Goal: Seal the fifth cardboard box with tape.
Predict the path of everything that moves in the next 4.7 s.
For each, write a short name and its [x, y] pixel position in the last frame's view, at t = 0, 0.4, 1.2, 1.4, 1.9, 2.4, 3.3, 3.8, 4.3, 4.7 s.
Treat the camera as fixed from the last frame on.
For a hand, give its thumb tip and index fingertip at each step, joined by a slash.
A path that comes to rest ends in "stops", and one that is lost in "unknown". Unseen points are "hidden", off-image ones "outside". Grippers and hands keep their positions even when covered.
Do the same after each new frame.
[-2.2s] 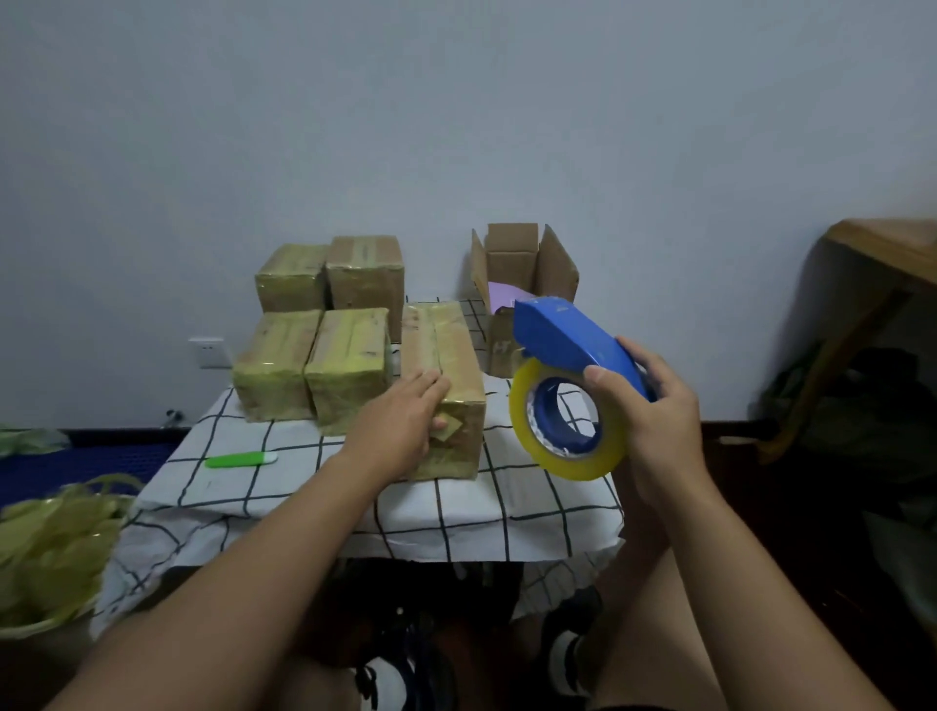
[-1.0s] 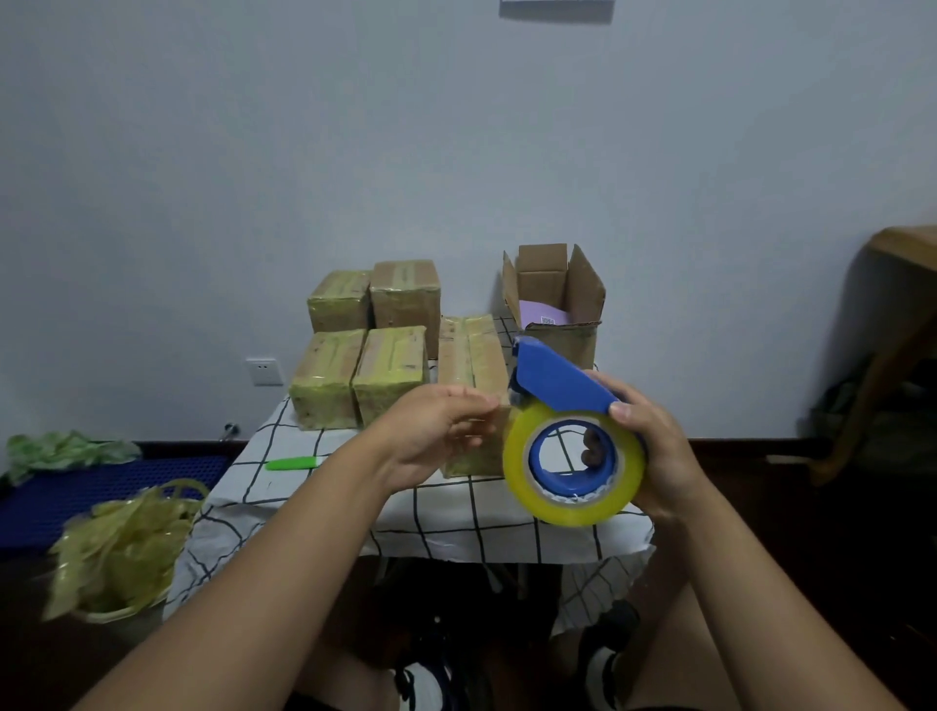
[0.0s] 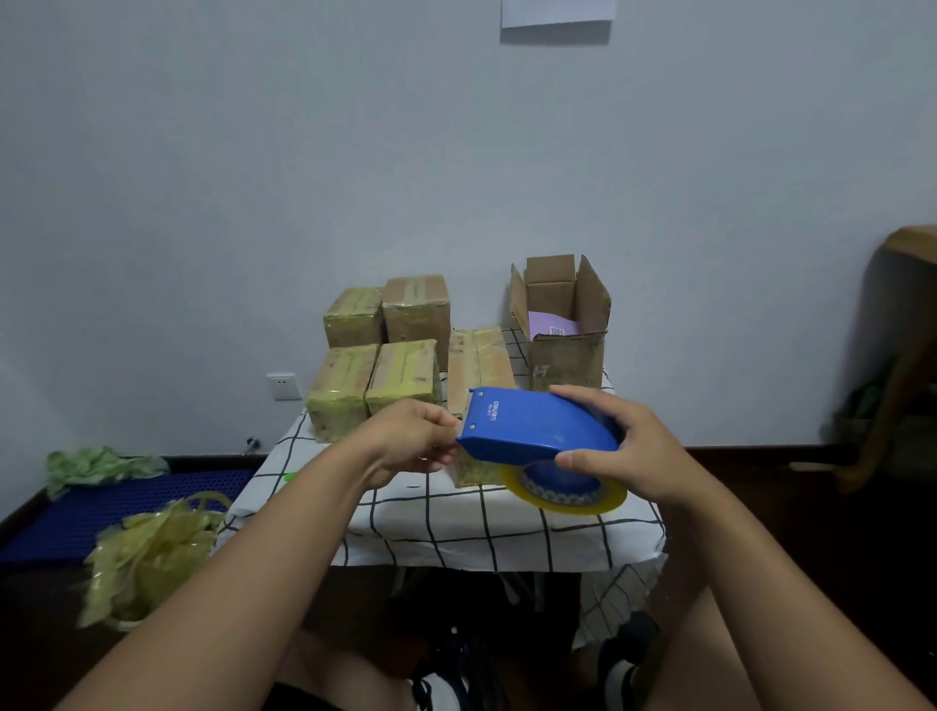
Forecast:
blue tape dispenser with yellow tape roll: [546, 444] [558, 421] [569, 391] [566, 394] [565, 402] [566, 413] [568, 419] [598, 421] [581, 407] [578, 411]
left hand: [452, 439]/[464, 441] [434, 404]/[430, 414] [448, 409]/[443, 415] [448, 411]/[444, 417] [451, 413]/[449, 421] [469, 425]/[472, 388] [484, 437]/[481, 415] [489, 447]/[494, 411] [481, 452]/[499, 406] [483, 442]/[508, 395]
right hand: [562, 455]/[548, 389] [571, 429]/[555, 370] [571, 384]/[549, 345] [564, 385]/[542, 347] [565, 392]/[544, 359] [568, 398]/[549, 367] [568, 416]/[561, 378] [599, 424]/[579, 380] [558, 397]/[542, 371] [561, 424]/[543, 388]

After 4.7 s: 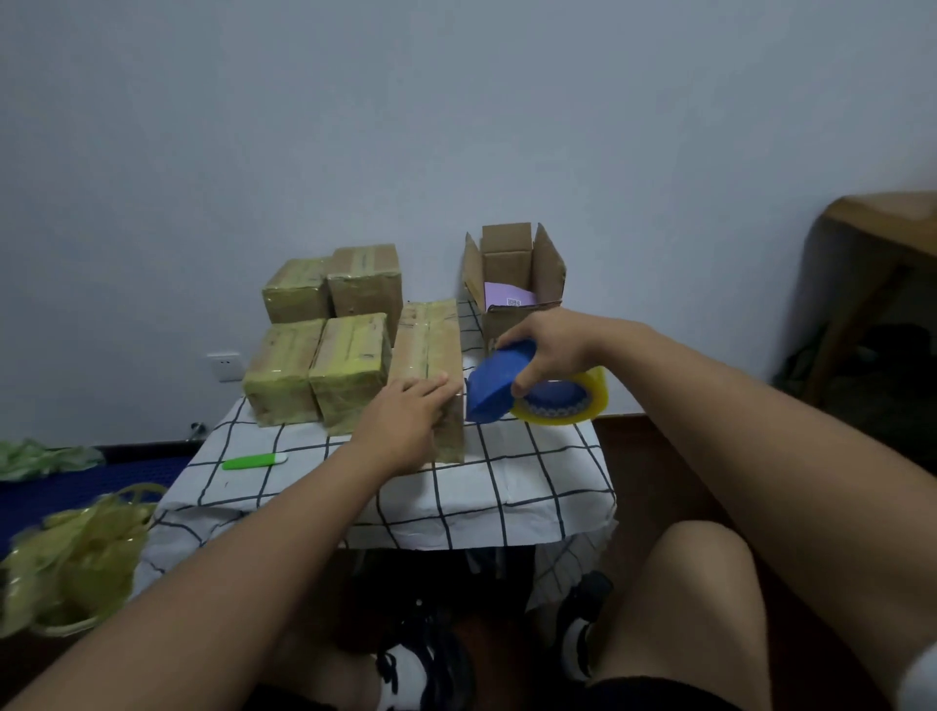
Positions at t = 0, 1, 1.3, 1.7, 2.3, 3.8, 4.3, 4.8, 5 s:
left hand: [434, 420]/[459, 369] [466, 423]/[460, 375] [446, 373]/[447, 398] [453, 389]/[448, 386] [451, 397]/[448, 390] [462, 395]/[451, 397] [463, 393]/[452, 397] [452, 384]/[449, 394] [446, 400]/[450, 389]
right hand: [513, 398]/[495, 361] [514, 396]/[548, 367] [515, 400]/[553, 368] stops

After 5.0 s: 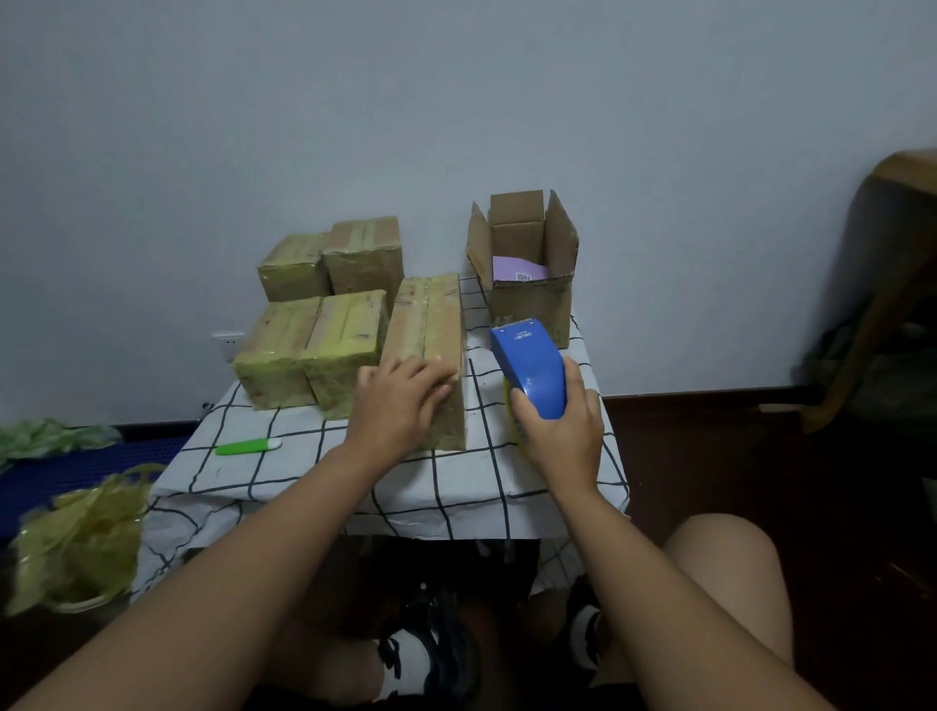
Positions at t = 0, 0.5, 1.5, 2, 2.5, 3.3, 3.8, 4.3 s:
blue tape dispenser with yellow tape roll: [530, 377] [531, 378] [493, 365] stops
left hand: [444, 383]/[448, 371] [453, 381]/[449, 374] [422, 387]/[419, 373] [412, 376]/[409, 378] [408, 386]/[406, 360] [384, 381]/[394, 367] [389, 388]/[395, 377] [394, 384]/[396, 365]
right hand: [519, 389]/[566, 353] [522, 392]/[570, 354] [480, 376]/[529, 344] [482, 378]/[530, 347] stops

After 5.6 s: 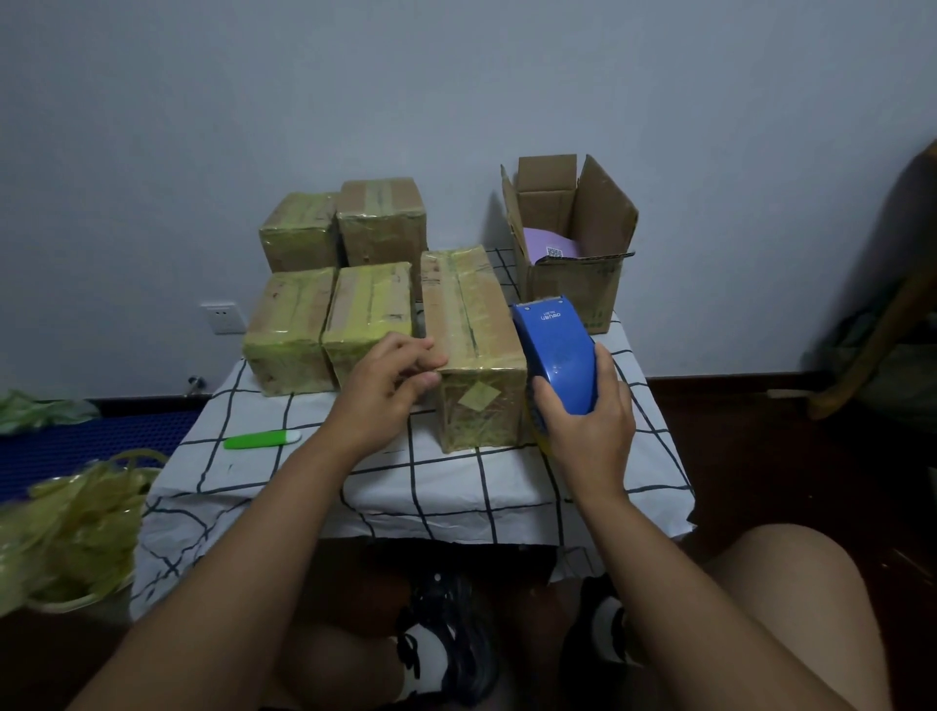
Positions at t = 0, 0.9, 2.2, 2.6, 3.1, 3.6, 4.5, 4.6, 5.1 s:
blue tape dispenser with yellow tape roll: [556, 362] [556, 363] [557, 362] [561, 363] [565, 361] [573, 353] [560, 340] stops
narrow taped cardboard box with diamond sticker: [473, 347] [473, 347] [472, 342] [469, 366] [482, 371] [479, 373] [474, 389] stops
left hand: [430, 375]/[446, 363] [442, 376]/[443, 360] [508, 371]/[498, 369] [495, 398]/[485, 401] [551, 415]/[533, 408] [526, 392]/[521, 379] [449, 262]/[447, 277] [455, 264]/[454, 273] [473, 267]/[466, 277]
right hand: [543, 380]/[600, 341] [544, 381]/[600, 341] [539, 381]/[599, 342] [547, 380]/[602, 343] [551, 376]/[606, 340] [565, 358]/[616, 325] [548, 360]/[595, 318] stops

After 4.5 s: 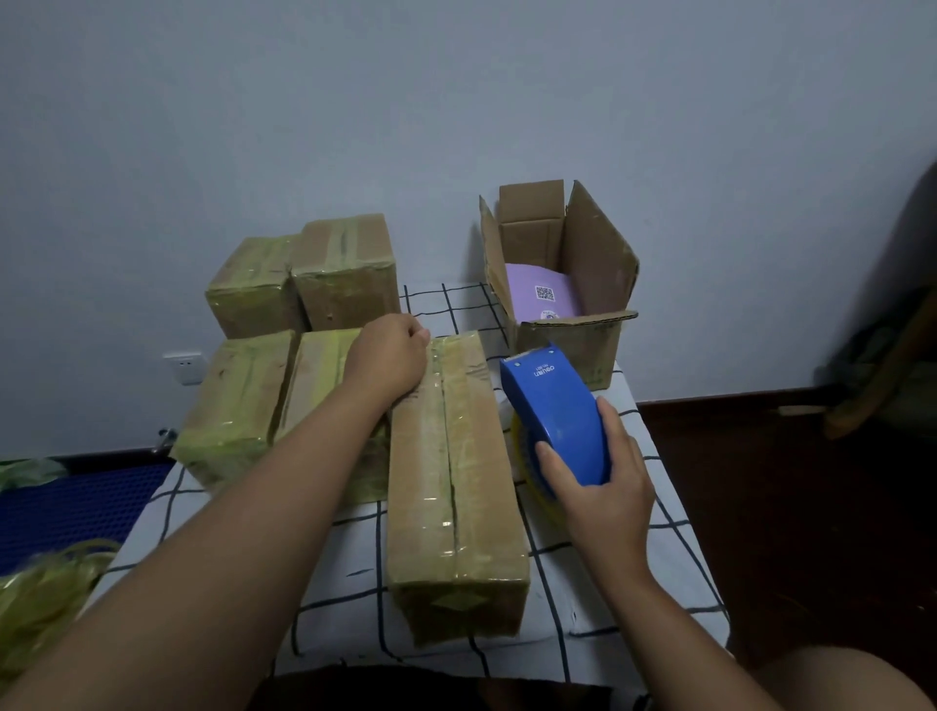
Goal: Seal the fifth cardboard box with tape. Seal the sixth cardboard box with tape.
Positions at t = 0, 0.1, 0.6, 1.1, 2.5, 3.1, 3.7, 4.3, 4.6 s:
blue tape dispenser with yellow tape roll: [555, 427] [554, 425] [554, 425] [552, 421] [564, 412] [615, 430] [814, 397] [849, 393] [888, 387]
narrow taped cardboard box with diamond sticker: [454, 494] [454, 494] [454, 494] [454, 494] [431, 283] stops
cardboard box with purple booklet inside: [556, 292] [556, 292] [556, 292] [556, 292] [556, 292] [554, 286] [536, 404] [513, 500] [519, 487]
left hand: [421, 327]/[420, 344] [428, 330]/[427, 339] [449, 333]/[441, 345] [455, 329]/[456, 317] [449, 305]/[454, 268] [553, 342]/[565, 293] [502, 436]/[486, 446] outside/[604, 565] [585, 624]/[545, 640]
right hand: [542, 452]/[596, 397] [541, 453]/[596, 396] [540, 451]/[596, 395] [542, 447]/[597, 394] [551, 448]/[606, 384] [593, 455]/[660, 399] [812, 403]/[909, 348] [883, 394]/outside [921, 382]/outside

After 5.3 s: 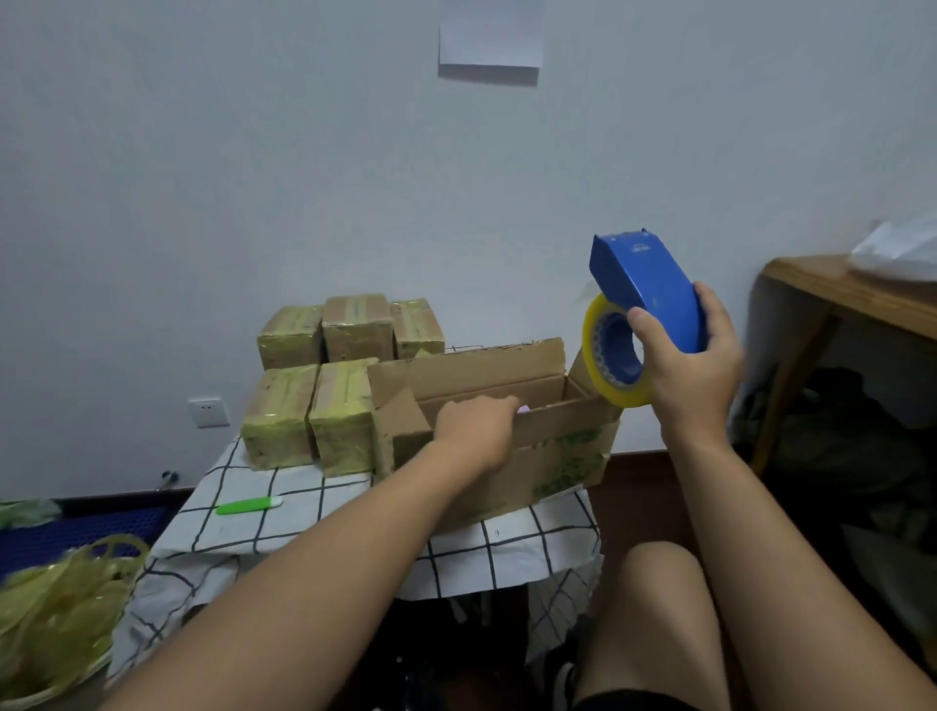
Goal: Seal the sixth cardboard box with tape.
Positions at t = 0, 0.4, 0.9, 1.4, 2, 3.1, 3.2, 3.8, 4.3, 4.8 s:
blue tape dispenser with yellow tape roll: [644, 315] [691, 323] [636, 344] [623, 363] [578, 370] [586, 367] [586, 365] [520, 352] [444, 344] [463, 322]
cardboard box with purple booklet inside: [498, 437] [528, 482] [493, 466] [503, 469] [493, 469] [480, 477] [482, 477] [464, 458] [453, 448] [466, 457]
left hand: [490, 425]/[514, 412] [443, 395]/[456, 392] [402, 387]/[429, 373] [490, 468]/[480, 428] [487, 452]/[454, 371] [487, 470]/[493, 443] [547, 488]/[502, 447] [420, 452]/[435, 408] [414, 487]/[430, 403] [436, 487]/[442, 401]
right hand: [639, 306]/[696, 280] [693, 317]/[744, 291] [635, 341]/[681, 313] [623, 358]/[671, 333] [580, 368]/[622, 343] [586, 361]/[629, 341] [584, 358]/[626, 340] [524, 347]/[549, 314] [451, 332]/[459, 302] [471, 308]/[480, 282]

